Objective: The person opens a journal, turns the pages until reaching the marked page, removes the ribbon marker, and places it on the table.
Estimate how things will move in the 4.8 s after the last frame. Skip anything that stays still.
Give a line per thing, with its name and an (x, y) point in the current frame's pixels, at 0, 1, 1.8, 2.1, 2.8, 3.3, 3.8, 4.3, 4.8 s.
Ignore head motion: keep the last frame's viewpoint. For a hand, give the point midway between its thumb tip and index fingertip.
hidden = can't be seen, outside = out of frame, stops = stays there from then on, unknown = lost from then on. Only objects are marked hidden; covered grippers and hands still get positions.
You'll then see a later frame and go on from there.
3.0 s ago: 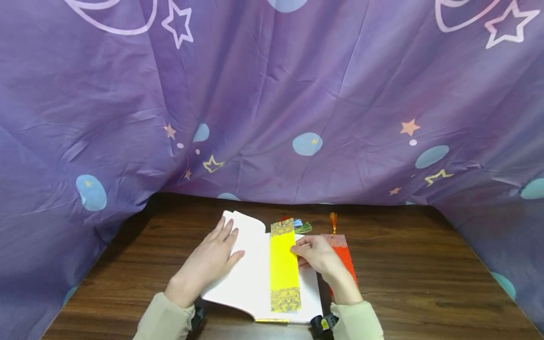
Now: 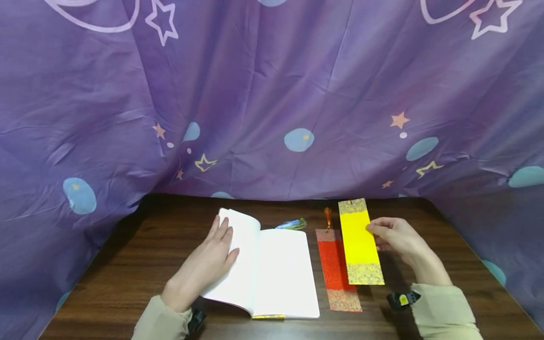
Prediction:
yellow bookmark with red tassel: (360, 241) (369, 267) (369, 268) (369, 268) (364, 268) stops
right hand: (370, 226) (377, 252) (378, 254) (377, 254) (376, 250) (358, 241) (347, 234) (324, 247) (308, 267)

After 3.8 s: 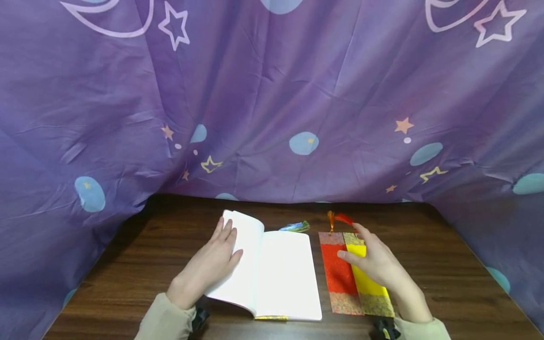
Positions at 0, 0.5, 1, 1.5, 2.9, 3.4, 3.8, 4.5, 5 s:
right hand: (350, 237) (327, 250) (311, 269) (302, 287) (306, 300) (306, 292) (294, 272) (288, 243) (283, 233)

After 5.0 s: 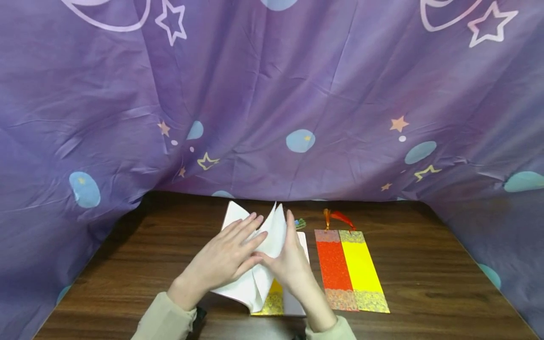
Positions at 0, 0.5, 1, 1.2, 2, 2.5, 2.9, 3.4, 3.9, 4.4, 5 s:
yellow bookmark with blue tassel: (274, 295) (274, 295) (274, 295) (274, 295) (274, 295) (274, 295) (274, 295) (266, 267) (266, 267) (273, 264) (285, 252)
left hand: (272, 243) (271, 247) (272, 250) (269, 251) (257, 246) stops
right hand: (280, 230) (261, 243) (249, 260) (248, 268) (274, 258) (286, 241) (290, 243) (284, 250) (284, 254) (288, 251) (302, 239)

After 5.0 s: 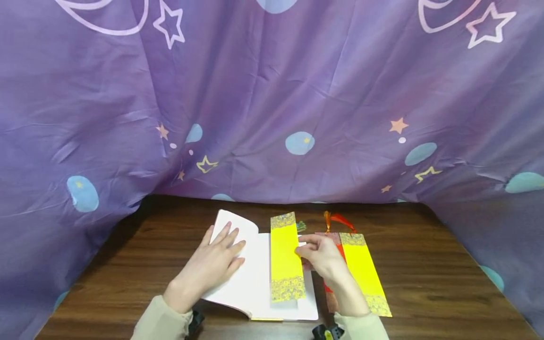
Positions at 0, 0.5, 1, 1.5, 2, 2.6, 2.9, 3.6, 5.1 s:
yellow bookmark with blue tassel: (286, 256) (315, 237) (360, 228) (390, 227) (399, 251) (397, 270) (396, 271) (393, 274) (394, 276)
right hand: (303, 242) (332, 225) (371, 216) (399, 217) (410, 240) (408, 259) (407, 262) (405, 266) (317, 250)

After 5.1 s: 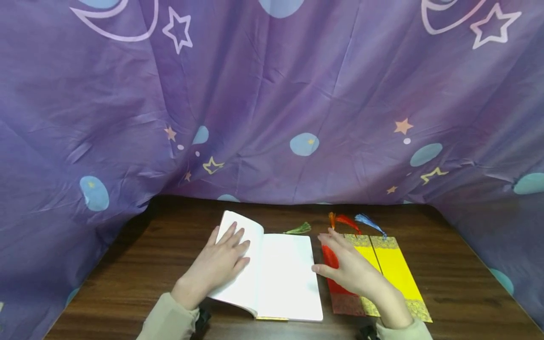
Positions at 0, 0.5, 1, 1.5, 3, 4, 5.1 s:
right hand: (321, 250) (306, 276) (300, 298) (303, 298) (300, 263) (272, 247) (252, 282)

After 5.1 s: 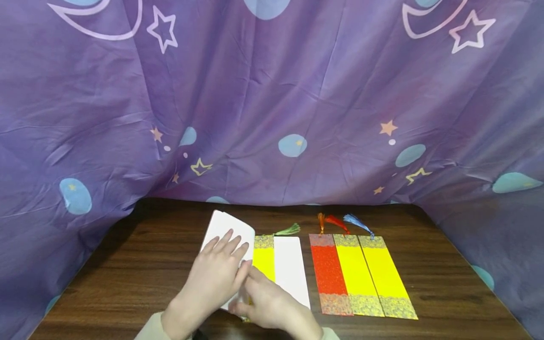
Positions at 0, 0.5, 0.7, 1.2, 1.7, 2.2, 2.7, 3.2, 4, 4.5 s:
yellow bookmark with green tassel: (264, 264) (264, 264) (264, 264) (264, 264) (264, 264) (259, 274) (256, 273) (265, 262) (293, 247) (325, 232)
left hand: (256, 251) (254, 256) (250, 257) stops
right hand: (240, 284) (245, 290) (255, 274) (281, 245) (291, 241) (283, 248) (275, 260) (286, 251) (313, 239) (345, 227)

